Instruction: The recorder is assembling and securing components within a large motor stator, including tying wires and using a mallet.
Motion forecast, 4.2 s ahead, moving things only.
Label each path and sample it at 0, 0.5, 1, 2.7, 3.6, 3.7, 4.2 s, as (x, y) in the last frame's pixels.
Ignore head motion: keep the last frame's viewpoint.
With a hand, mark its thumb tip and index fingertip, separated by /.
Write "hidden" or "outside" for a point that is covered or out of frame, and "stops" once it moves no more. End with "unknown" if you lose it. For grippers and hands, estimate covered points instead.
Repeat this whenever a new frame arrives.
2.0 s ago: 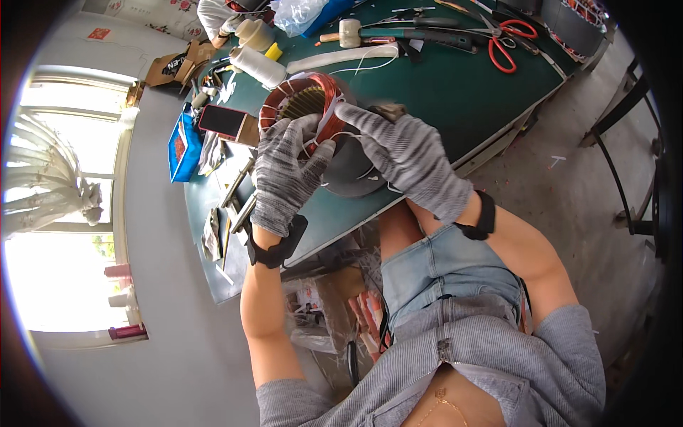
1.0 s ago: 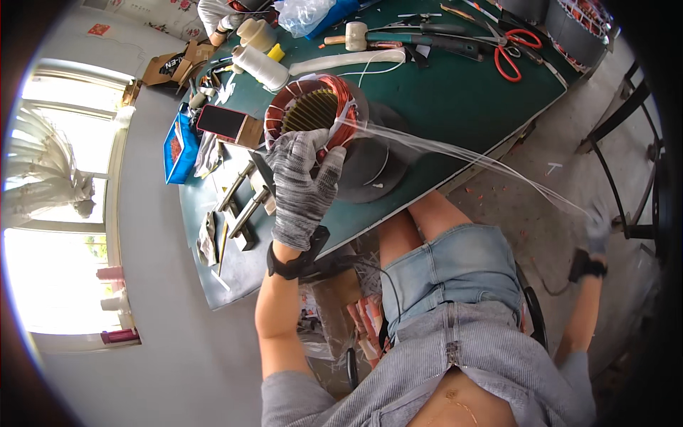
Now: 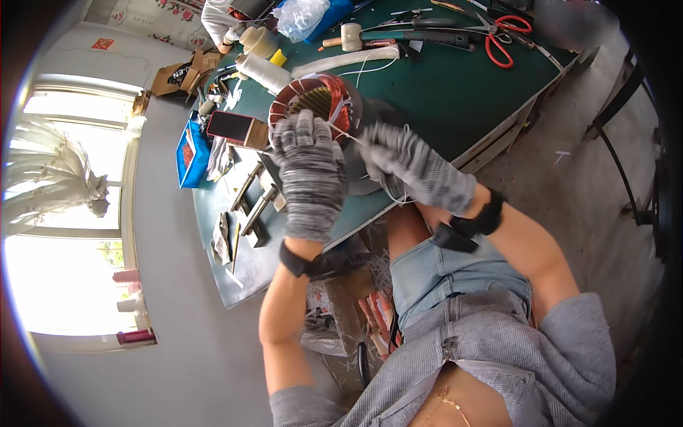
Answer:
motor stator with copper windings: (322, 120) (316, 116) (328, 116) (331, 124) (315, 116) (306, 106) (328, 117)
white lacing cord: (352, 138) (394, 129) (432, 122) (452, 171) (402, 204) (415, 218) (418, 203)
left hand: (336, 143)/(325, 118) (332, 150)/(319, 128) (334, 135)/(322, 123) (336, 151)/(328, 137) (339, 155)/(321, 141) (339, 158)/(311, 142) (339, 154)/(331, 144)
right hand: (368, 156)/(361, 146) (345, 163)/(326, 135) (398, 59)/(376, 48) (575, 151)/(574, 137) (349, 174)/(331, 162) (329, 163)/(298, 141) (380, 124)/(370, 140)

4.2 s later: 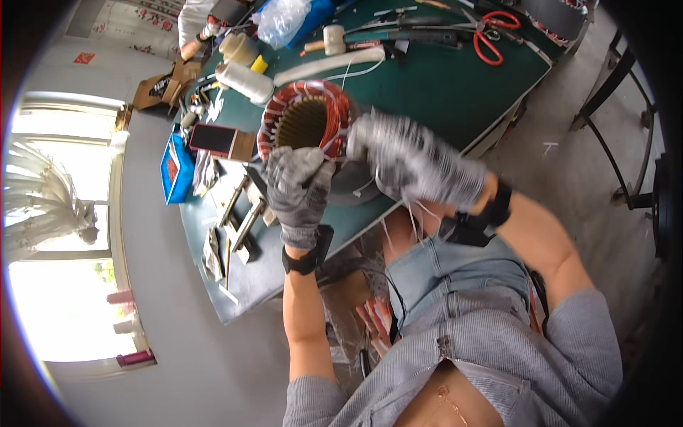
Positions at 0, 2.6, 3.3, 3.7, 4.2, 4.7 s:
white lacing cord: (414, 219) (390, 209) (410, 140) (347, 129) (377, 175) (446, 128)
left hand: (329, 168)/(319, 159) (332, 158)/(326, 147) (328, 149)/(317, 132) (325, 151)/(311, 124) (329, 155)/(258, 111) (334, 155)/(322, 141)
right hand: (371, 138)/(361, 155) (364, 148)/(341, 123) (389, 94)/(358, 77) (380, 138)/(358, 124) (386, 177)/(367, 166) (548, 144)/(543, 129)

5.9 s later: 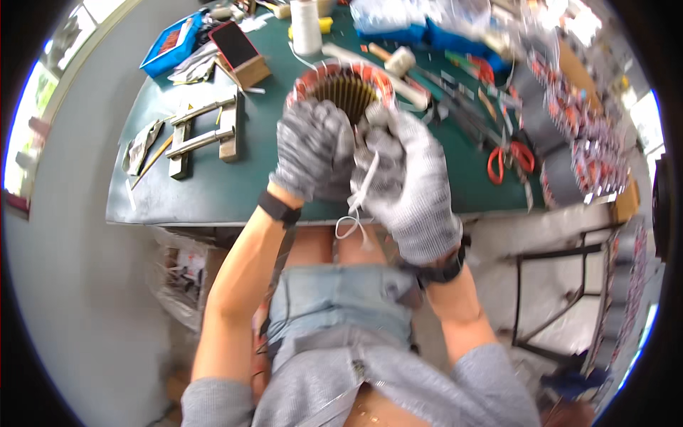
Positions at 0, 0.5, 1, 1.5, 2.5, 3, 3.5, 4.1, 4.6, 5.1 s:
motor stator with copper windings: (341, 107) (351, 113) (354, 113) (368, 116) (352, 114) (354, 116) (347, 117) (355, 108) (350, 118) (357, 113)
white lacing cord: (357, 203) (428, 176) (378, 119) (366, 205) (367, 161) (402, 239) (383, 184) (419, 183) (441, 102) (377, 161)
lacing hook tool: hidden hidden (403, 162) hidden hidden hidden hidden (383, 142) (407, 90) (410, 178)
left hand: (346, 138)/(339, 128) (353, 144)/(350, 125) (352, 144)/(356, 121) (354, 131)/(342, 54) (334, 145)/(363, 104) (344, 142)/(361, 112) (337, 145)/(352, 115) (348, 143)/(353, 113) (346, 130)/(341, 60) (348, 142)/(345, 107)
right hand: (391, 138)/(381, 142) (440, 136)/(452, 111) (377, 170)/(382, 142) (372, 196)/(374, 164) (369, 179)/(376, 162) (401, 200)/(400, 179) (406, 124)/(381, 108) (361, 157)/(363, 115) (364, 144)/(367, 108) (393, 202)/(373, 180)

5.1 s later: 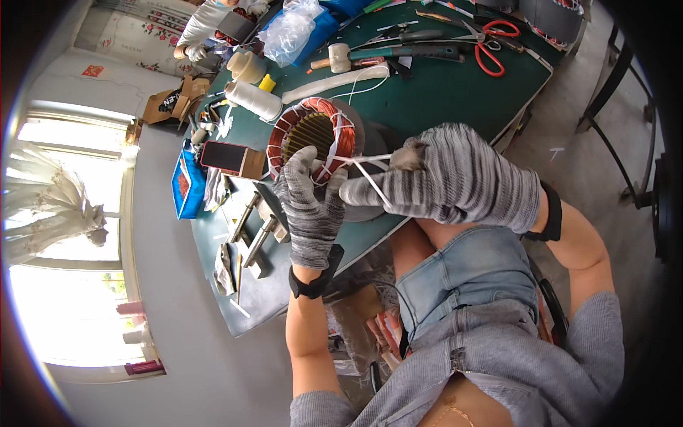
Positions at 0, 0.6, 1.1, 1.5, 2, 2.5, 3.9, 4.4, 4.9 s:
motor stator with copper windings: (323, 147) (322, 146) (317, 150) (318, 151) (310, 141) (324, 149) (327, 133) (323, 157) (322, 153)
white lacing cord: (365, 171) (384, 189) (347, 179) (427, 260) (435, 219) (401, 215) hidden (409, 177) (415, 186)
lacing hook tool: (403, 159) (382, 149) (366, 141) (341, 143) (302, 147) hidden (294, 137) hidden hidden
left hand: (338, 172)/(311, 153) (343, 169)/(330, 147) (330, 184)/(323, 153) (335, 181)/(323, 155) (335, 180)/(313, 164) (328, 182)/(323, 162) (323, 162)/(254, 153) (333, 178)/(324, 163) (335, 180)/(327, 164)
right hand: (409, 188)/(371, 191) (373, 122)/(350, 114) (363, 172)/(358, 158) (380, 190)/(350, 187) (363, 212)/(333, 201) (364, 170)/(355, 173) (294, 175)/(266, 158) (480, 161)/(470, 152) (513, 182)/(505, 172)

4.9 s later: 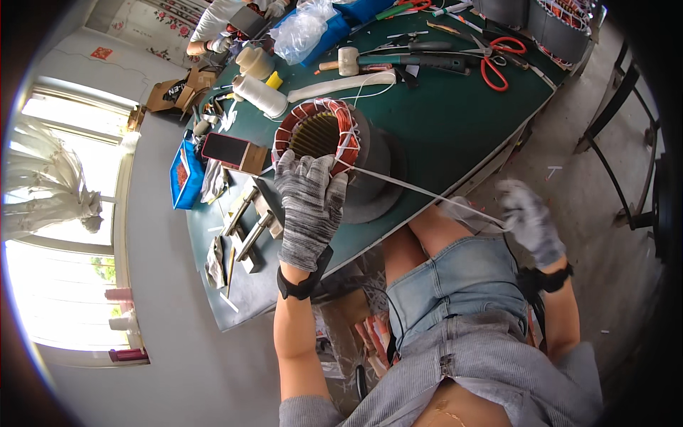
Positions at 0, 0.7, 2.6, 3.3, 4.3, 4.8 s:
white lacing cord: (416, 190) (370, 194) (381, 178) hidden (378, 195) (380, 172)
lacing hook tool: hidden hidden (394, 102) (386, 130) (354, 309) (387, 110)
left hand: (339, 175)/(333, 159) (339, 177)/(325, 153) (353, 170)/(341, 161) (356, 174)/(342, 165) (347, 162)/(337, 155) (355, 163)/(341, 154)
right hand: (513, 194)/(506, 184) (387, 214)/(368, 220) (381, 131)/(380, 128) (360, 167)/(347, 152) (383, 324)/(349, 321) (395, 133)/(381, 105)

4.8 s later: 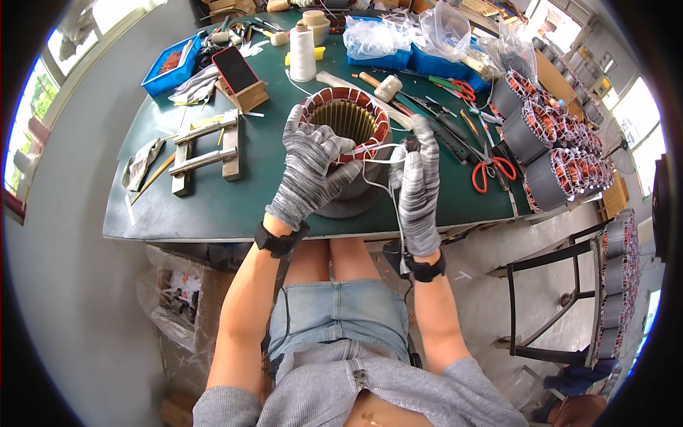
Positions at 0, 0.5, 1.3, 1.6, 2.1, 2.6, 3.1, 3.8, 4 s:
white lacing cord: (384, 181) (416, 233) (364, 203) (356, 181) (407, 197) (407, 197) (400, 200) (372, 206) (365, 192)
lacing hook tool: (408, 144) hidden hidden (399, 176) (423, 106) hidden hidden hidden hidden
small red lighter: hidden hidden hidden hidden hidden hidden (435, 138) (439, 158) (370, 178)
left hand: (354, 163)/(353, 148) (344, 163)/(345, 147) (342, 164)/(345, 144) (339, 174)/(341, 149) (347, 181)/(350, 155) (346, 183)/(355, 139) (344, 181)/(348, 171) (374, 153)/(377, 145) (387, 168)/(395, 169)
right hand: (400, 164)/(407, 138) (494, 314)/(494, 311) (434, 199)/(449, 183) (361, 217)/(349, 214) (415, 115)/(415, 113) (395, 106)/(406, 101) (429, 149)/(425, 144) (415, 175)/(416, 162) (352, 186)/(370, 161)

